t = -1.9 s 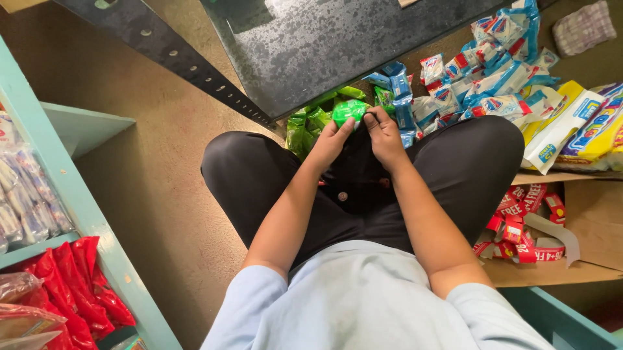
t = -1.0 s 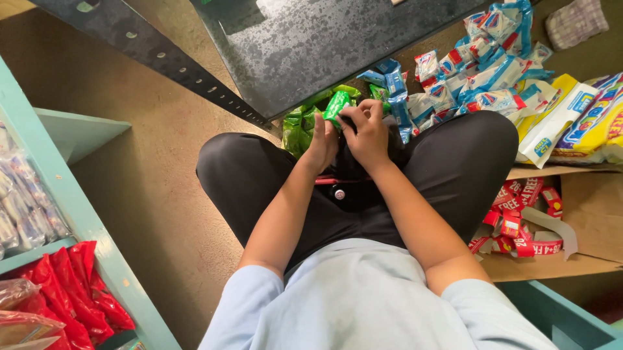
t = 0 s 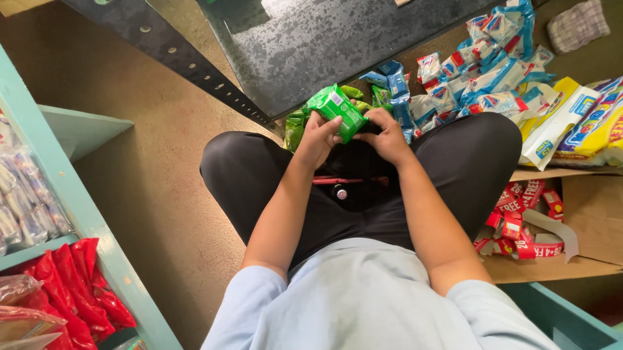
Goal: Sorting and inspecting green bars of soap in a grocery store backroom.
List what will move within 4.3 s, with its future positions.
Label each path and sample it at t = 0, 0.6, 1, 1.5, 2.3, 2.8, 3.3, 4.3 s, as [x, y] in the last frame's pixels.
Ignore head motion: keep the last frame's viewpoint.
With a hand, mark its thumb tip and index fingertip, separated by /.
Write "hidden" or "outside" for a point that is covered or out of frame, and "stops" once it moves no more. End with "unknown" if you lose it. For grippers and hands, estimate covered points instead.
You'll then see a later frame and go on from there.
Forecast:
green wrapped soap bar: [338, 112] [354, 116] [350, 119] [346, 114] [347, 118] [355, 122] [344, 113] [345, 119]
black cloth: [358, 156] [366, 155] [370, 146] [368, 163] [364, 157] [382, 146] [361, 155] [365, 152]
left hand: [336, 117]/[338, 98] [340, 114]/[361, 114] [322, 118]/[344, 132] [362, 147]/[366, 136] [357, 140]/[361, 129] [342, 133]/[360, 130] [318, 124]/[345, 126] [322, 113]/[355, 107]
right hand: [355, 137]/[360, 122] [367, 122]/[369, 122] [382, 109]/[393, 108] [351, 134]/[357, 127] [350, 130]/[358, 123] [403, 102]/[401, 102] [353, 123]/[358, 118] [364, 116]/[368, 111]

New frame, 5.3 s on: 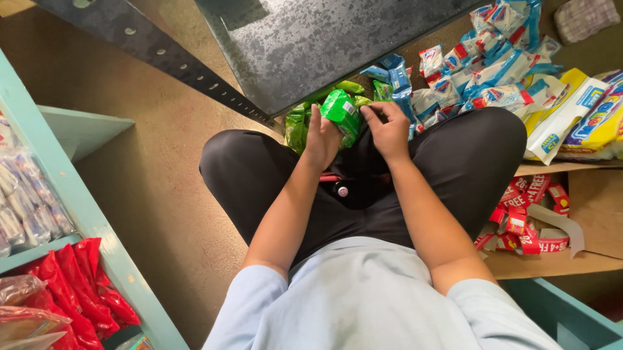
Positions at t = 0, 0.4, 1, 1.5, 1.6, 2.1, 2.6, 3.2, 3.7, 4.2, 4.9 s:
green wrapped soap bar: [341, 114] [329, 101] [324, 105] [337, 111] [344, 111] [344, 109] [332, 111] stops
black cloth: [363, 151] [376, 138] [359, 142] [349, 150] [349, 151] [353, 154] [347, 150] [346, 150] [366, 138] [366, 147] [362, 142]
left hand: [313, 105]/[347, 97] [310, 103]/[348, 104] [316, 101]/[327, 94] [335, 117]/[338, 109] [340, 119]/[345, 112] [344, 119]/[356, 117] [318, 113]/[349, 113] [306, 109]/[337, 102] [303, 109]/[339, 104] [311, 110]/[346, 109] [309, 106]/[340, 101]
right hand: [363, 109]/[370, 106] [332, 138]/[323, 117] [355, 136]/[352, 125] [347, 131]/[357, 102] [350, 124]/[361, 107] [357, 117]/[377, 103] [350, 122]/[354, 113] [344, 130]/[349, 120] [329, 149]/[327, 140] [332, 149]/[331, 139] [338, 143]/[337, 133]

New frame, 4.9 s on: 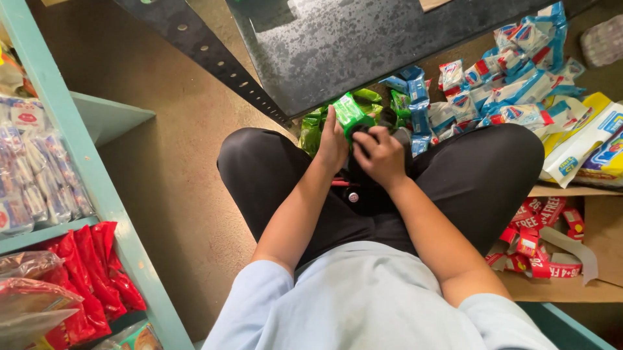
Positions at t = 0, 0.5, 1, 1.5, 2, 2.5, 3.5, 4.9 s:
black cloth: [380, 146] [386, 137] [387, 149] [384, 145] [393, 139] [378, 153] [389, 130] [366, 154]
left hand: [329, 107]/[360, 104] [325, 104]/[363, 104] [351, 122]/[360, 105] [355, 114]/[370, 110] [351, 115]/[374, 110] [345, 113]/[369, 107] [342, 113]/[364, 104] [325, 106]/[341, 91]
right hand: [355, 145]/[355, 136] [348, 150]/[346, 140] [392, 121]/[390, 105] [395, 113]/[396, 98] [349, 141]/[348, 125] [357, 132]/[357, 116] [345, 145]/[340, 131] [371, 131]/[375, 114]

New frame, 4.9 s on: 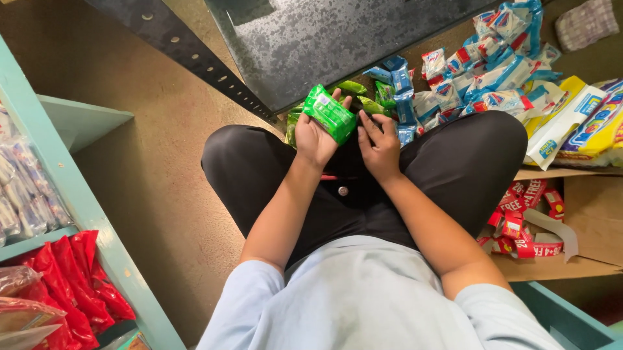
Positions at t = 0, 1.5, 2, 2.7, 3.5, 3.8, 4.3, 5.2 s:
green wrapped soap bar: [329, 114] [342, 123] [359, 128] [353, 126] [351, 125] [354, 115] [343, 124] [337, 109]
black cloth: [354, 152] [361, 164] [374, 157] [369, 155] [365, 157] [391, 138] [355, 166] [387, 134]
left hand: [311, 105]/[326, 90] [324, 104]/[346, 107] [350, 133]/[357, 123] [330, 121]/[353, 121] [326, 119]/[359, 120] [333, 117]/[358, 125] [334, 113]/[351, 107] [324, 115]/[347, 110]
right hand: [358, 129]/[361, 111] [353, 146]/[358, 135] [379, 121]/[376, 120] [370, 117]/[380, 110] [362, 128]/[368, 116] [346, 144]/[346, 133] [357, 136]/[359, 131] [330, 134]/[339, 121]

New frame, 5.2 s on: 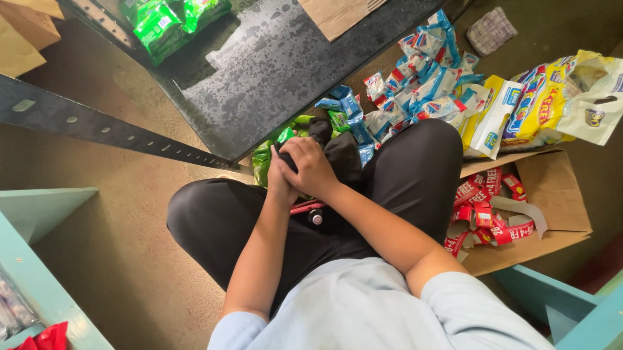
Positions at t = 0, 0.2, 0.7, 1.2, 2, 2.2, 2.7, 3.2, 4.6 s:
green wrapped soap bar: [284, 138] [280, 139] [287, 144] [282, 153] [285, 159] [275, 158] [286, 159] [281, 155] [308, 145]
black cloth: [331, 154] [319, 153] [308, 175] [314, 182] [310, 181] [307, 182] [305, 186] [302, 183] [322, 176]
left hand: [273, 146]/[295, 137] [261, 145]/[284, 133] [268, 144]/[288, 132] [260, 145]/[281, 133] [266, 150]/[282, 141] [256, 149]/[270, 140] [271, 146]/[282, 144] [262, 152]/[272, 143] [309, 159]/[309, 130]
right hand: [279, 163]/[284, 150] [288, 181]/[278, 160] [296, 179]/[288, 161] [305, 175]/[303, 157] [293, 171]/[291, 146] [293, 178]/[292, 152] [298, 158]/[305, 153] [289, 171]/[300, 145] [319, 146]/[319, 141]

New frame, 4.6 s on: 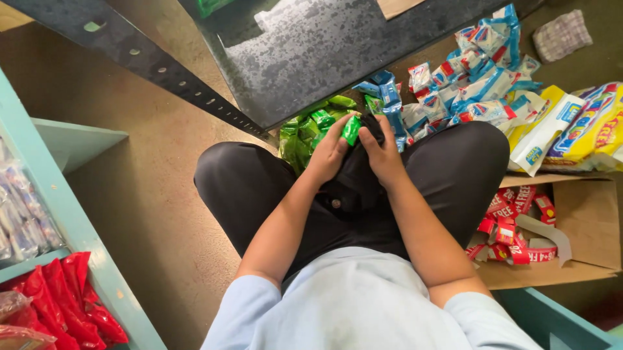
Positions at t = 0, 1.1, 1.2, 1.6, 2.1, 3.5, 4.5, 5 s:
green wrapped soap bar: [350, 129] [347, 139] [338, 143] [337, 146] [340, 141] [332, 134] [327, 123] [318, 125]
black cloth: [358, 163] [360, 163] [353, 163] [357, 160] [357, 165] [339, 166] [348, 164] [346, 162]
left hand: [350, 143]/[354, 114] [338, 131]/[353, 127] [331, 125]/[352, 122] [328, 125]/[352, 120] [332, 132]/[352, 126] [311, 117]/[350, 117] [300, 113]/[333, 109] [291, 110]/[325, 106]
right hand: [362, 132]/[362, 127] [367, 124]/[371, 117] [353, 134]/[358, 125] [343, 141]/[346, 129] [348, 139]/[347, 129] [330, 149]/[333, 137] [329, 158]/[328, 147] [338, 147]/[340, 136]

